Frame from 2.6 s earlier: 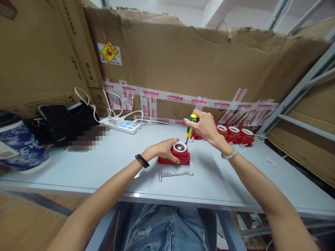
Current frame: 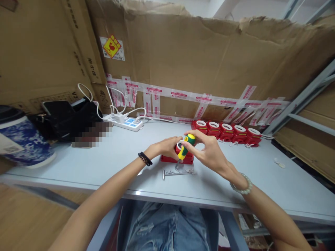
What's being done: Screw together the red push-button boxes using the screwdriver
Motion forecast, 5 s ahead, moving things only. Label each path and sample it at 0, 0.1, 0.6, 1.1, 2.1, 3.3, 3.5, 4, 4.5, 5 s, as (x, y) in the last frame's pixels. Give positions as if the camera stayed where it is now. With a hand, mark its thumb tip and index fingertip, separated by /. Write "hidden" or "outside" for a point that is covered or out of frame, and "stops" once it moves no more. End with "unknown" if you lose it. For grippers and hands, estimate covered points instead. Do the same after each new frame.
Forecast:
green and yellow screwdriver: (186, 148) (185, 147) (208, 134) (209, 135) (205, 137) (199, 137) (200, 136) (199, 137) (200, 138) (201, 135)
right hand: (185, 143)/(182, 137) (185, 144)/(183, 137) (211, 128)/(212, 119) (212, 128)/(213, 120) (199, 131)/(206, 129) (196, 129)/(193, 124) (198, 125)/(200, 121) (200, 128)/(193, 117) (198, 132)/(195, 128) (196, 128)/(205, 126)

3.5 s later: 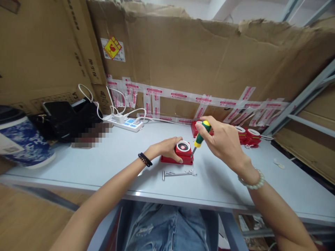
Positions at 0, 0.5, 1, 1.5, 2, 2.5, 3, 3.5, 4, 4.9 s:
right hand: (198, 125)/(200, 122) (200, 129)/(193, 118) (198, 132)/(195, 128) (196, 129)/(205, 127) (197, 126)/(202, 121) (200, 126)/(199, 120) (203, 127)/(197, 120) (201, 131)/(194, 119) (199, 132)/(194, 121) (203, 137)/(197, 130)

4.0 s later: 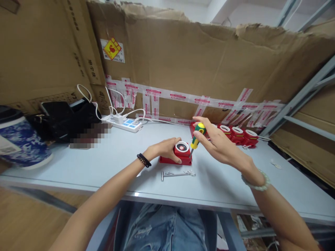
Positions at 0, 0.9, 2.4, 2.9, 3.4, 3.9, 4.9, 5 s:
green and yellow screwdriver: (196, 138) (200, 140) (198, 138) (215, 137) (209, 143) (194, 155) (214, 138) (214, 138)
red push-button box: (178, 155) (178, 155) (178, 156) (171, 144) (177, 150) (180, 153) stops
left hand: (182, 163)/(181, 148) (181, 163)/(182, 148) (181, 163)/(182, 148) (179, 137)/(170, 127) (176, 139)/(176, 130) (181, 148)/(182, 137) stops
right hand: (197, 133)/(193, 122) (201, 138)/(196, 131) (195, 127)/(202, 132) (216, 125)/(224, 131) (208, 132)/(214, 136) (192, 145)/(197, 147) (217, 127)/(221, 130) (217, 127)/(222, 130)

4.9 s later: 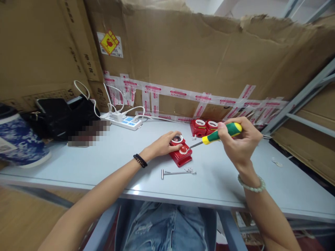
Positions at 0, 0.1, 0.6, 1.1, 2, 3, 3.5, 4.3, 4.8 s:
green and yellow screwdriver: (216, 136) (215, 135) (214, 135) (210, 136) (200, 132) (200, 133) (198, 131) (201, 131) (203, 131)
left hand: (181, 146)/(182, 137) (181, 146)/(183, 137) (181, 146)/(182, 137) (181, 146)/(183, 137) (181, 147)/(183, 138) (182, 146)/(183, 138) (194, 140)/(190, 131) (210, 137)/(201, 133) (209, 138)/(201, 135)
right hand: (219, 125)/(223, 128) (218, 124)/(224, 127) (216, 125)/(222, 127) (212, 127)/(216, 129) (195, 120)/(198, 121) (199, 121)/(205, 119) (188, 119)/(203, 124) (198, 121)/(203, 122) (198, 122)/(204, 124)

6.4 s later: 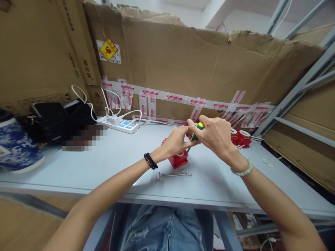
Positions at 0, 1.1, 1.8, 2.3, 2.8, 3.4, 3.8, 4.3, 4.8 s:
green and yellow screwdriver: (195, 135) (194, 135) (190, 132) (192, 132) (174, 151) (180, 146) (197, 135) stops
red push-button box: (177, 158) (177, 154) (175, 154) (171, 152) (169, 152) (170, 151) stops
left hand: (201, 143)/(194, 138) (178, 160)/(185, 142) (179, 157)/(180, 139) (174, 154)/(175, 141) (173, 152)/(171, 142) (175, 153)/(170, 143) (177, 153)/(171, 143) stops
right hand: (191, 121)/(202, 128) (190, 125)/(197, 126) (186, 126)/(193, 129) (189, 122)/(195, 125) (170, 143)/(175, 145) (176, 138)/(181, 140) (196, 123)/(200, 127) stops

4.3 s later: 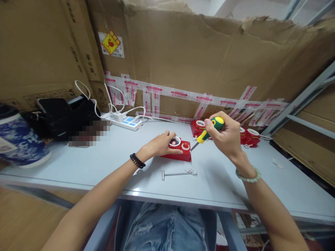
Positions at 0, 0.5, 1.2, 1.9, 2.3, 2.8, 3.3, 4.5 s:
green and yellow screwdriver: (206, 133) (205, 133) (203, 135) (198, 136) (203, 135) (196, 130) (198, 130) (200, 131)
left hand: (183, 152)/(176, 141) (183, 152)/(175, 141) (182, 152)/(175, 141) (191, 146)/(186, 133) (203, 144)/(198, 142) (201, 137)/(194, 135) (206, 138)/(197, 137) (205, 137)/(202, 131)
right hand: (205, 121)/(210, 125) (205, 121)/(209, 125) (200, 126)/(205, 129) (191, 122)/(205, 129) (198, 126)/(198, 120) (194, 128)/(192, 119) (195, 126)/(193, 119) (195, 126)/(201, 124)

